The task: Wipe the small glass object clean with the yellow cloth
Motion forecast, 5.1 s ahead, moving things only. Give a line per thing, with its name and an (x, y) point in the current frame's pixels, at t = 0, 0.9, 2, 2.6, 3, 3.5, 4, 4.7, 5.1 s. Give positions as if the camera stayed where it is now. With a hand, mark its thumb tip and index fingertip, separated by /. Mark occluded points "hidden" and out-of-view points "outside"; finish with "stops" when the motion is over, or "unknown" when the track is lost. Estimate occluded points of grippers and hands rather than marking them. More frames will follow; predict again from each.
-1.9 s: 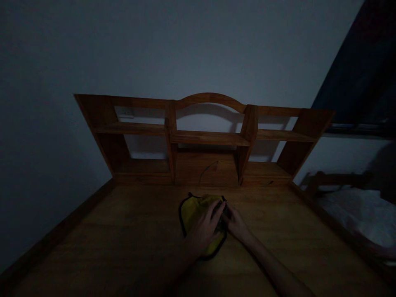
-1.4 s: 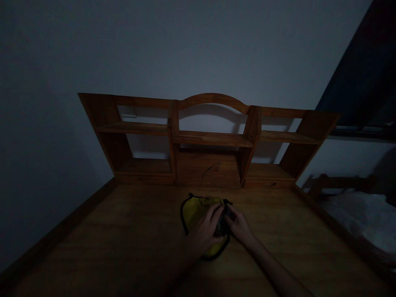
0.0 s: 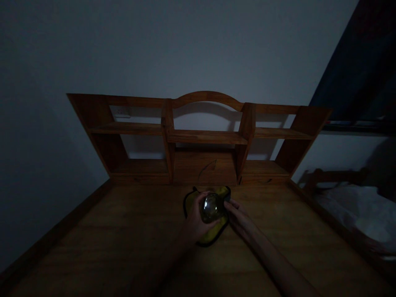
small round glass object: (212, 207) (205, 204) (213, 218) (212, 217) stops
yellow cloth with dark trim: (205, 216) (211, 212) (207, 229) (208, 228) (207, 225) (207, 225) (208, 221) (208, 224) (207, 225)
left hand: (218, 219)/(207, 194) (213, 212)/(203, 192) (217, 228)/(218, 203) (218, 229)/(216, 202) (216, 226)/(217, 201) (213, 225)/(215, 198) stops
right hand: (225, 204)/(221, 198) (222, 207)/(222, 197) (218, 209)/(217, 203) (216, 218)/(219, 198) (220, 213)/(219, 198) (220, 207)/(220, 200) (226, 210)/(231, 192) (221, 207)/(224, 196) (225, 209)/(223, 196)

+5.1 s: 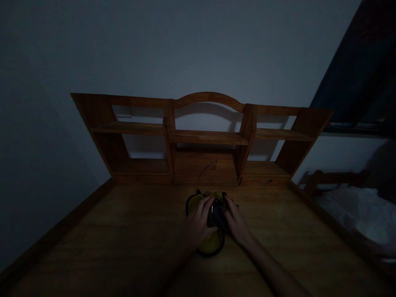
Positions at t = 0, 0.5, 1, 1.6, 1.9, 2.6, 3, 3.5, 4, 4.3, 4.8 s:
right hand: (225, 209)/(224, 196) (223, 207)/(220, 196) (222, 212)/(218, 198) (223, 209)/(217, 200) (222, 210)/(216, 200) (222, 210)/(218, 198) stops

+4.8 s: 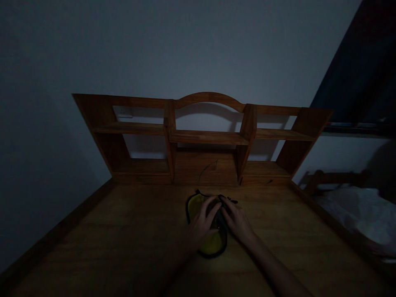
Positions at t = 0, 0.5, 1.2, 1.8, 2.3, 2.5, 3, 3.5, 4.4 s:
left hand: (214, 229)/(221, 204) (217, 230)/(224, 207) (217, 234)/(225, 210) (218, 234)/(226, 210) (216, 230)/(222, 205) (217, 231)/(221, 205) (218, 230)/(220, 204) (216, 231)/(220, 204) (215, 221)/(214, 198)

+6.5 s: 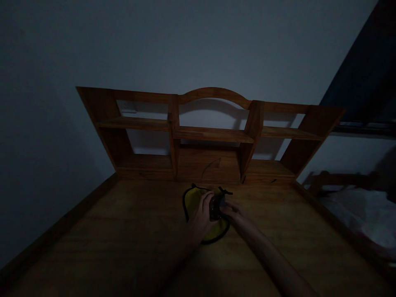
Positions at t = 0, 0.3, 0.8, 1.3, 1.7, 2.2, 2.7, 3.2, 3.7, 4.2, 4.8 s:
small round glass object: (215, 209) (217, 212) (219, 214) (215, 207) (218, 212) (218, 213) (208, 202) (214, 208) (215, 210) (220, 219) (218, 216)
yellow cloth with dark trim: (204, 214) (204, 213) (204, 210) (204, 205) (204, 205) (205, 206) (208, 211) (207, 205) (207, 203) (207, 206) (207, 206)
left hand: (216, 216)/(215, 194) (217, 220)/(219, 195) (221, 224)/(221, 198) (220, 216)/(213, 193) (221, 222)/(219, 198) (220, 219)/(220, 198) (217, 209)/(204, 191) (220, 218)/(213, 193) (222, 220)/(213, 195) (225, 229)/(223, 202) (224, 230)/(228, 206)
right hand: (221, 208)/(218, 203) (221, 213)/(218, 202) (224, 207)/(221, 201) (224, 204)/(220, 197) (222, 210)/(219, 200) (224, 205)/(221, 207) (223, 206)/(217, 197) (223, 206)/(220, 196) (224, 210)/(223, 196) (227, 214)/(223, 198) (226, 211)/(221, 198)

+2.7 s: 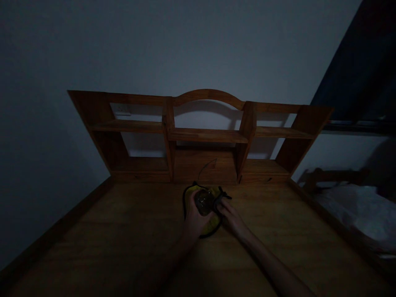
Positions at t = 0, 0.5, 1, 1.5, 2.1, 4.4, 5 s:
small round glass object: (204, 202) (210, 208) (211, 210) (217, 219) (214, 216) stops
yellow cloth with dark trim: (204, 211) (204, 206) (204, 203) (204, 206) (204, 206) (208, 212) (212, 229)
left hand: (213, 210)/(200, 191) (216, 218)/(209, 193) (218, 220)/(209, 195) (222, 229)/(219, 202) (220, 229)/(224, 205) (216, 229)/(220, 205) (215, 227)/(219, 198)
right hand: (219, 205)/(214, 197) (219, 206)/(217, 196) (220, 210)/(220, 196) (224, 213)/(219, 198) (222, 210)/(218, 198) (268, 199)/(258, 195) (229, 212)/(224, 197)

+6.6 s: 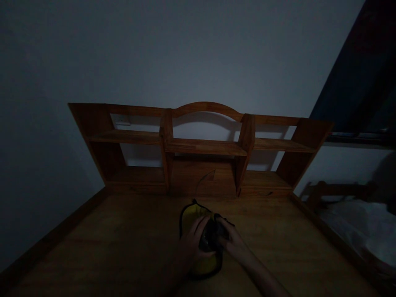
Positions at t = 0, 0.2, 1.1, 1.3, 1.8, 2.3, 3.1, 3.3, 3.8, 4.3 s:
yellow cloth with dark trim: (201, 236) (201, 235) (200, 235) (200, 236) (199, 241) (199, 241) (200, 239) (200, 240) (204, 219) (202, 231)
left hand: (212, 252)/(208, 218) (213, 252)/(212, 221) (211, 253)/(210, 218) (213, 247)/(206, 215) (213, 246)/(204, 213) (213, 244)/(206, 213) (212, 245)/(204, 213) stops
right hand: (219, 237)/(214, 219) (220, 236)/(216, 219) (217, 234)/(217, 220) (219, 232)/(215, 221) (220, 225)/(215, 225) (221, 225)/(217, 222) (219, 230)/(215, 216) (219, 231)/(215, 217) (218, 228)/(216, 219) (218, 227)/(214, 221)

